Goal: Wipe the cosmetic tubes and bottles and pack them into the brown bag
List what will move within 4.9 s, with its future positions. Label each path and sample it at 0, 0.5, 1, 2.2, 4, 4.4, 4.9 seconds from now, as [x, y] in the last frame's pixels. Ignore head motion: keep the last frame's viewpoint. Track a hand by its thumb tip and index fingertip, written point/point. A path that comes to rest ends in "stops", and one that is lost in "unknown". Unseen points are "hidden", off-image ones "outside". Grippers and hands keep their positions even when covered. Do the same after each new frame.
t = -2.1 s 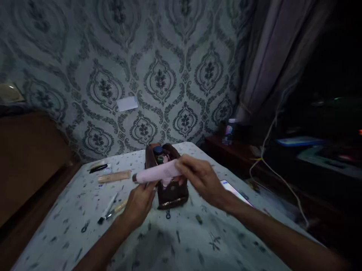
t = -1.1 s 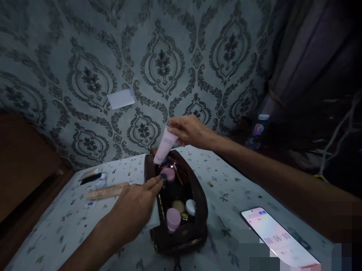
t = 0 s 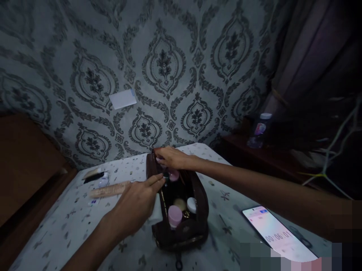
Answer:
black tube: [94, 178] [94, 178] [94, 178] [100, 175] outside outside outside
white wipe: [156, 212] [155, 211] hidden [90, 198] outside outside outside
left hand: [147, 193]/[166, 180] [147, 192]/[165, 179] [129, 199]/[145, 181] [101, 178]/[100, 174] [92, 247]/[95, 234] [53, 242]/[69, 245] [68, 254]/outside

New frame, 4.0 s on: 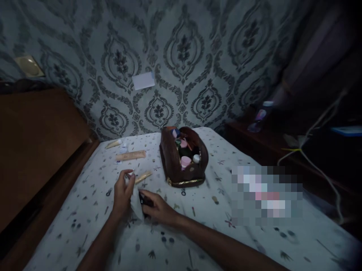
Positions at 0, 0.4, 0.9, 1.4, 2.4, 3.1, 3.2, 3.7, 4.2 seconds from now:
black tube: [145, 201] [135, 209] [138, 213] [139, 203] [139, 196] [135, 196] [137, 197] [161, 183] [243, 143]
white wipe: [136, 202] [118, 192] [128, 201] [129, 199] [133, 225] [114, 229] [116, 224] [176, 225] hidden
left hand: [134, 174]/[133, 171] [110, 169]/[116, 176] [122, 174]/[126, 187] [109, 174]/[125, 178] [147, 202]/[144, 188] [127, 196]/[123, 193] [126, 192]/[122, 193] [176, 193]/[171, 193] [197, 181]/[198, 163]
right hand: [136, 208]/[130, 195] [135, 213]/[129, 200] [135, 209]/[129, 200] [135, 207]/[133, 198] [142, 191]/[139, 189] [149, 188]/[151, 186] [151, 192]/[153, 189] [175, 208]/[176, 207] [249, 138]/[244, 141]

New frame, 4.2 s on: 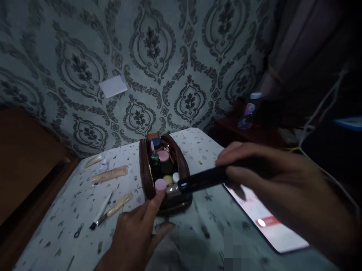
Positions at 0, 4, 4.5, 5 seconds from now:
beige tube with white cap: [93, 161] [97, 160] [100, 164] [108, 179]
white wipe: hidden [88, 181] [87, 183] [88, 195]
left hand: [168, 220]/[167, 194] [93, 163]/[91, 160] [98, 168]/[97, 164] unknown

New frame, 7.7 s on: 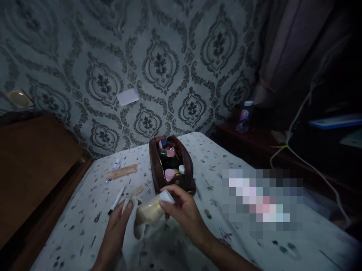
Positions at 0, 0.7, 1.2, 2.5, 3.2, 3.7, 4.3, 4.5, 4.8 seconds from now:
beige tube with white cap: [154, 209] [176, 135] [173, 139] [163, 160] [162, 155] [161, 158] stops
white wipe: [132, 230] [155, 199] [161, 184] [161, 179] [162, 181] [163, 183] [163, 183] [152, 175] [153, 173]
left hand: [133, 199]/[138, 197] [150, 181]/[151, 174] [157, 184]/[164, 169] [156, 183]/[163, 167] [156, 184]/[162, 168] [154, 184]/[162, 169] [154, 185]/[162, 170] [149, 177]/[152, 162] [153, 172]/[155, 158]
right hand: [160, 200]/[161, 196] [179, 135]/[177, 126] [176, 134]/[172, 129] [162, 162]/[162, 159] [160, 157]/[164, 154] [163, 159]/[161, 158] [166, 148]/[163, 151] [168, 144]/[165, 145] [170, 144]/[169, 150]

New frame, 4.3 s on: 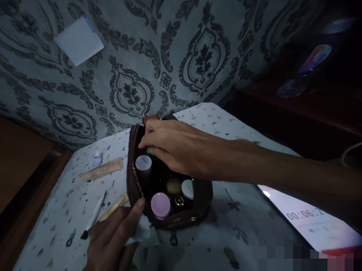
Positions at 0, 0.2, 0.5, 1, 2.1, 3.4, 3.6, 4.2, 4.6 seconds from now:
slim white tube with black cap: [95, 214] [95, 214] [95, 214] [95, 214] [95, 214] [82, 252] outside outside [106, 264]
white wipe: [143, 232] [122, 211] [127, 199] [136, 230] [80, 205] [68, 243] outside outside outside
left hand: [127, 229]/[140, 203] [119, 210]/[121, 182] [129, 195]/[131, 167] [130, 196]/[133, 170] [73, 176]/[78, 180] [65, 252]/[80, 215] outside/[102, 246] [82, 260]/[103, 217] outside/[108, 235]
right hand: [149, 150]/[144, 156] [155, 139]/[148, 140] [160, 138]/[158, 148] [167, 164]/[150, 146] unknown

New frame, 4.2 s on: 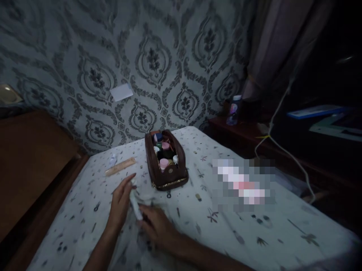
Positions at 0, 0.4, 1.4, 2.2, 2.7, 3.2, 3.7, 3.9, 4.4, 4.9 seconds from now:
slim white tube with black cap: [136, 207] [138, 194] [154, 204] [172, 147] [165, 156] [163, 154] [164, 128] [160, 129] hidden hidden
white wipe: [133, 195] [148, 189] [143, 212] [168, 175] [168, 174] [167, 171] [165, 174] [166, 175] [165, 175] [156, 179]
left hand: [132, 181]/[135, 174] [129, 182]/[139, 179] [154, 212]/[151, 218] [157, 175]/[168, 158] [160, 175]/[167, 159] [158, 172]/[167, 155] [156, 175]/[165, 157] [155, 178]/[165, 158] [154, 177]/[165, 157] [150, 179]/[154, 161]
right hand: [140, 223]/[136, 222] [140, 210]/[143, 213] [158, 186]/[163, 197] [178, 136]/[179, 143] [167, 148]/[169, 153] [164, 147]/[169, 151] [167, 120]/[169, 126] [163, 121]/[164, 126] [160, 137]/[158, 140] [159, 135]/[158, 139]

